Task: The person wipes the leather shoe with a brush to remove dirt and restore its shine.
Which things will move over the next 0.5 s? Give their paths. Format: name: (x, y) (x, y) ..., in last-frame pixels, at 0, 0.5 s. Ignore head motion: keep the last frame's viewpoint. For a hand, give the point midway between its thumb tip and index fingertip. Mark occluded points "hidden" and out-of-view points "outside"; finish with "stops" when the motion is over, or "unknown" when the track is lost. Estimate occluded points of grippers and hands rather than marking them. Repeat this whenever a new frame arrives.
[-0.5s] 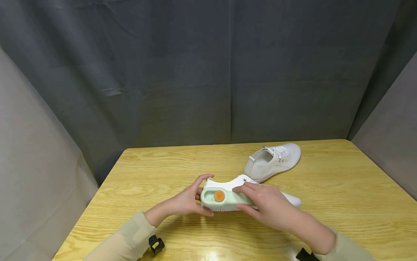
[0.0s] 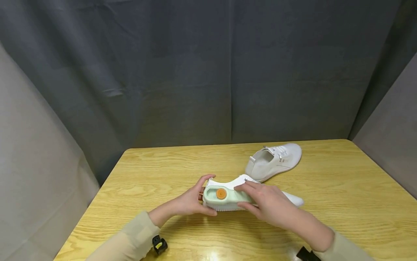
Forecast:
white leather shoe: (245, 187) (244, 196)
pale green shoe brush: (229, 196) (246, 181)
right hand: (243, 194) (258, 182)

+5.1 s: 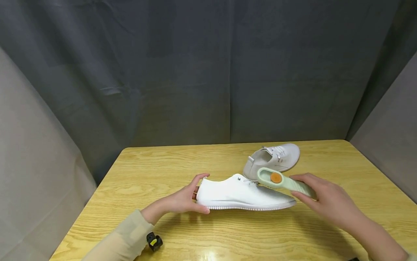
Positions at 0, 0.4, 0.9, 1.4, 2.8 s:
pale green shoe brush: (285, 183) (264, 205) (283, 188) (282, 193) (297, 202)
right hand: (293, 186) (275, 205) (293, 191) (291, 196) (305, 204)

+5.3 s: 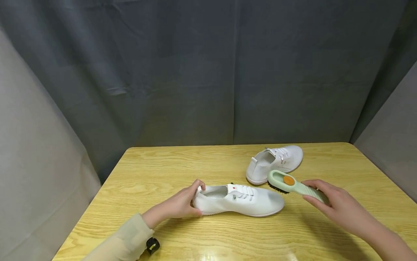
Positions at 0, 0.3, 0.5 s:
left hand: (210, 200) (214, 192) (215, 189)

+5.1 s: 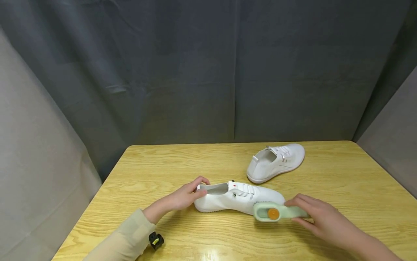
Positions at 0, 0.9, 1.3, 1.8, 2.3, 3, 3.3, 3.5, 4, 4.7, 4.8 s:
pale green shoe brush: (281, 212) (284, 211) (295, 210) (308, 198) (292, 197) (288, 186) (286, 188) (299, 189) (298, 184) stops
right hand: (289, 211) (293, 210) (306, 211) (318, 201) (301, 200) (299, 188) (298, 190) (309, 191) (309, 187) stops

